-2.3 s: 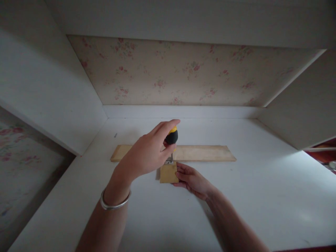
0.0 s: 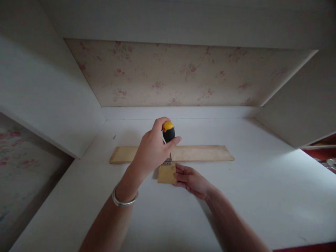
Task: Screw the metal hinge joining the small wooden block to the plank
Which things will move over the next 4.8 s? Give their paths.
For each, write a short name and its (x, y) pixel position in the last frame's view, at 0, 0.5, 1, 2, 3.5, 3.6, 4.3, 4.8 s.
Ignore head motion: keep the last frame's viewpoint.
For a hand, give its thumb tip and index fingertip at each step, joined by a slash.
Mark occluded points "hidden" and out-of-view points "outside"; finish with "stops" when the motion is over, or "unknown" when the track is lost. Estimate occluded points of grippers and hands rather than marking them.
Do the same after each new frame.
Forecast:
yellow and black screwdriver: (169, 137) (170, 137) (169, 136) (174, 140) stops
left hand: (179, 138)/(170, 122) (176, 142)/(173, 121) (174, 138)/(174, 118) (175, 138)/(177, 121) (176, 146)/(176, 133) (178, 145)/(179, 130) (177, 144)/(177, 132) (183, 142)/(180, 128)

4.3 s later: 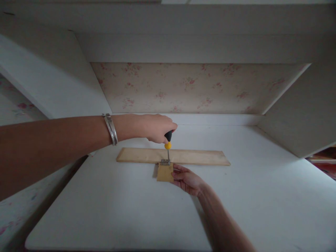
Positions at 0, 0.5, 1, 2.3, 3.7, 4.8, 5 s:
left hand: (169, 144)/(171, 135) (174, 142)/(173, 132) (171, 143)/(176, 133) (174, 140)/(173, 131) (170, 133)/(166, 129) (171, 138)/(170, 130) (173, 136)/(171, 127)

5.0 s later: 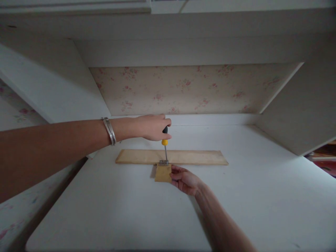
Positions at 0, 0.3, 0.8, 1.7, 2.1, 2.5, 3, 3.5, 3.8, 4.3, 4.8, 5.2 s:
left hand: (169, 137)/(167, 128) (165, 138)/(164, 130) (168, 139)/(168, 130) (164, 139)/(166, 131) (166, 138)/(168, 131) (169, 134)/(167, 127) (166, 138)/(167, 130) (167, 132)/(164, 128) (168, 136)/(166, 130) (165, 139)/(164, 132) (168, 133)/(162, 129) (170, 131)/(158, 131)

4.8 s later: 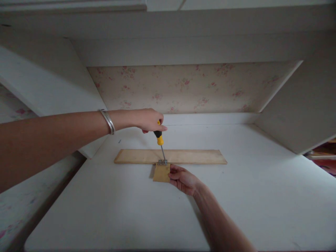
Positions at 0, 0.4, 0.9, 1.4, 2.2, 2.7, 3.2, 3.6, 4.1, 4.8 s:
yellow and black screwdriver: (160, 139) (161, 138) (155, 135) (136, 143) (137, 150) (137, 156) (135, 153) (137, 159) (132, 173) (133, 186)
left hand: (166, 132)/(160, 128) (168, 130)/(156, 130) (157, 123)/(146, 129) (130, 131)/(122, 144) (130, 141)/(124, 154) (129, 147)/(123, 159) (127, 145)/(122, 156) (129, 149)/(126, 160) (123, 168)/(122, 178) (122, 181)/(124, 188)
right hand: (169, 177)/(166, 168) (169, 178)/(166, 168) (169, 178)/(165, 170) (171, 175)/(168, 167) (164, 156)/(170, 156) (165, 154)/(169, 159) (163, 155)/(168, 157) (167, 156)/(167, 164) (163, 152)/(161, 157) (118, 145)/(120, 142)

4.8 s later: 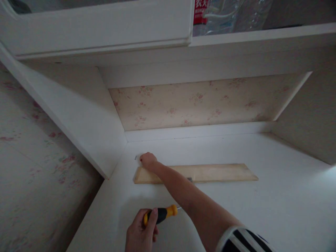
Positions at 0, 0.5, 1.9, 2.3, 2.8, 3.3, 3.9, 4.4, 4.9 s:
yellow and black screwdriver: (167, 213) (163, 199) (204, 158) (201, 159) (201, 159) (195, 160) stops
left hand: (157, 208)/(156, 216) (161, 198)/(159, 203) (186, 181)/(186, 187) (187, 181)/(188, 189) (187, 182)/(188, 189) (186, 183)/(188, 189) (186, 183)/(187, 190) (186, 183)/(187, 191) (189, 186)/(190, 195)
right hand: (139, 163)/(140, 159) (156, 206)/(148, 186) (202, 141)/(204, 144) (198, 142)/(200, 145) (199, 142)/(202, 145) (189, 149)/(193, 133) (191, 158)/(189, 144) (185, 153)/(191, 136) (188, 154)/(191, 143)

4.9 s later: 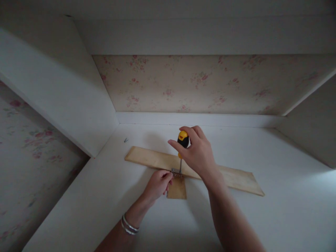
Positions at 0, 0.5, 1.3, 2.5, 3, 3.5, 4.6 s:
yellow and black screwdriver: (182, 148) (187, 148) (197, 147) (198, 145) stops
long wooden plank: (185, 167) (188, 166) (192, 162) stops
metal hinge: (176, 172) (181, 173) (185, 170) stops
left hand: (173, 174)/(173, 182) (177, 174)/(176, 184) (181, 170)/(179, 180) stops
right hand: (173, 141)/(179, 129) (179, 141)/(183, 131) (195, 135)/(198, 129) (197, 135)/(199, 128) (195, 138)/(196, 126) (192, 135)/(197, 127) (196, 137)/(198, 124)

